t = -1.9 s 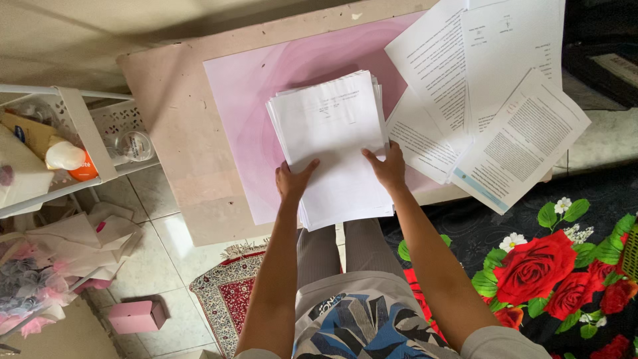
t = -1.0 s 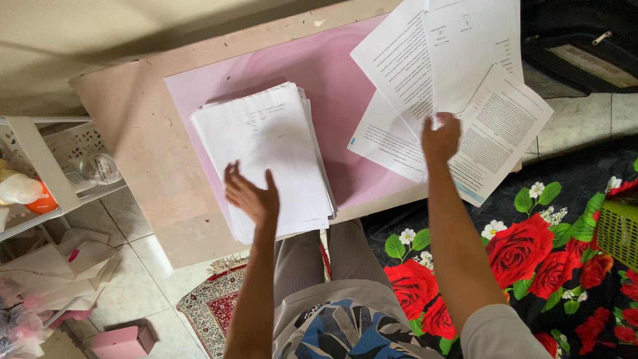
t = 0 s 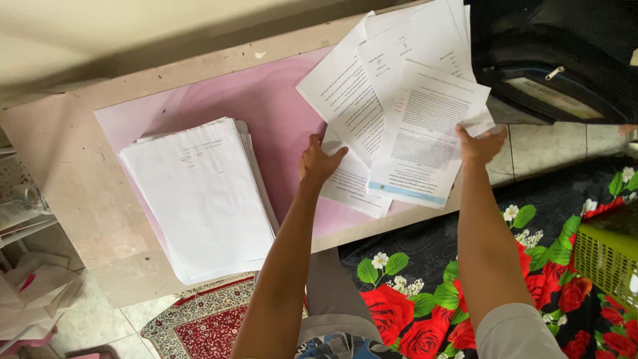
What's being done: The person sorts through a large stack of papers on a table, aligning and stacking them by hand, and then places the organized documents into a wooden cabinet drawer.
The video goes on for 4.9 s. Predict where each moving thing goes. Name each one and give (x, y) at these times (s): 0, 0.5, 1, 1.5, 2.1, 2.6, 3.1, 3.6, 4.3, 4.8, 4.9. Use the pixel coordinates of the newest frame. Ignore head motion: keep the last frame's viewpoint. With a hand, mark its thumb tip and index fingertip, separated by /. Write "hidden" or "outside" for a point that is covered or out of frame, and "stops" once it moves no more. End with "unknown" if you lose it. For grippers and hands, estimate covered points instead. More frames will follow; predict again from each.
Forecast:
bunch of printed sheets: (404, 112) (399, 115) (343, 147) (210, 221) (179, 272) (189, 273) (191, 247) (110, 238) (106, 293) (131, 279) (132, 291)
left hand: (345, 151)/(322, 139) (349, 144)/(342, 139) (286, 173)/(284, 170) (187, 244)/(188, 237) (175, 252)/(181, 248) (165, 247)/(185, 239) (196, 240)/(190, 225) (159, 253)/(156, 243) (159, 237)/(121, 214) (176, 252)/(148, 224) (172, 255)/(144, 227)
right hand: (459, 128)/(503, 128) (453, 108)/(467, 105) (416, 152)/(418, 142) (304, 197)/(304, 186) (261, 228)/(286, 208) (274, 233)/(275, 224) (257, 222)/(270, 211) (240, 211)/(241, 197) (222, 223)/(224, 214) (235, 232)/(240, 219) (231, 238)/(239, 225)

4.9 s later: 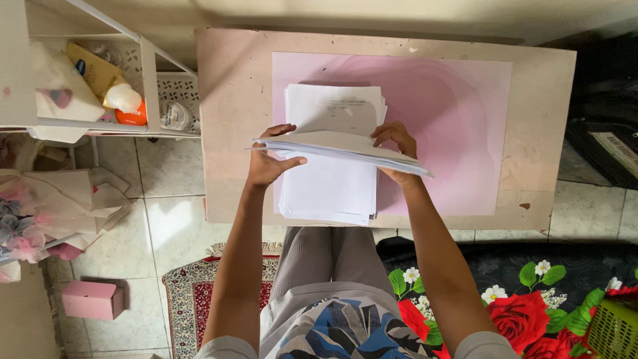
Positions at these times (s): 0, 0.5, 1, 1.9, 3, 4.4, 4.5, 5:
thick stack of white papers: (332, 164) (332, 164) (332, 164) (341, 166) outside outside outside outside
bunch of printed sheets: (341, 150) (344, 130) (334, 167) (345, 163) outside outside outside outside
left hand: (303, 160)/(289, 130) (324, 147)/(295, 139) (315, 176)/(282, 158) (329, 177)/(297, 166) outside outside outside outside
right hand: (366, 155)/(376, 146) (379, 129)/(385, 130) (364, 159)/(370, 160) (366, 161)/(368, 160) outside outside outside outside

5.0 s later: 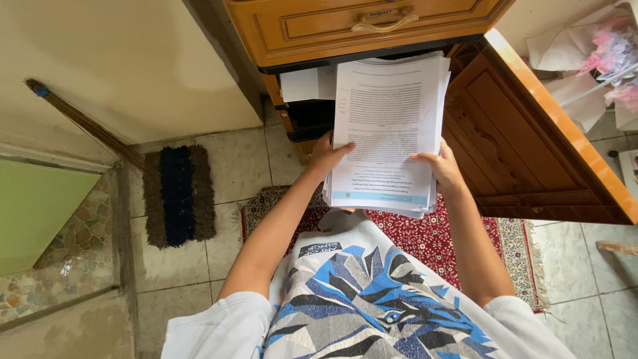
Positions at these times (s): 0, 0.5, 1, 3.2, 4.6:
thick stack of white papers: (386, 137) (354, 99) (315, 61) (311, 19) hidden
bunch of printed sheets: (385, 134) (355, 96) (316, 59) (312, 14) hidden
wooden cabinet door: (523, 145) (523, 145) (523, 145) (523, 145) (329, 54)
left hand: (354, 145)/(347, 133) (321, 97)/(308, 84) (260, 56)/(259, 39) (303, 72)/(285, 71) (262, 55)/(258, 51)
right hand: (413, 156)/(421, 135) (387, 105)/(386, 94) (358, 37)/(352, 39) (541, 17)/(572, 18) (284, 31)/(303, 21)

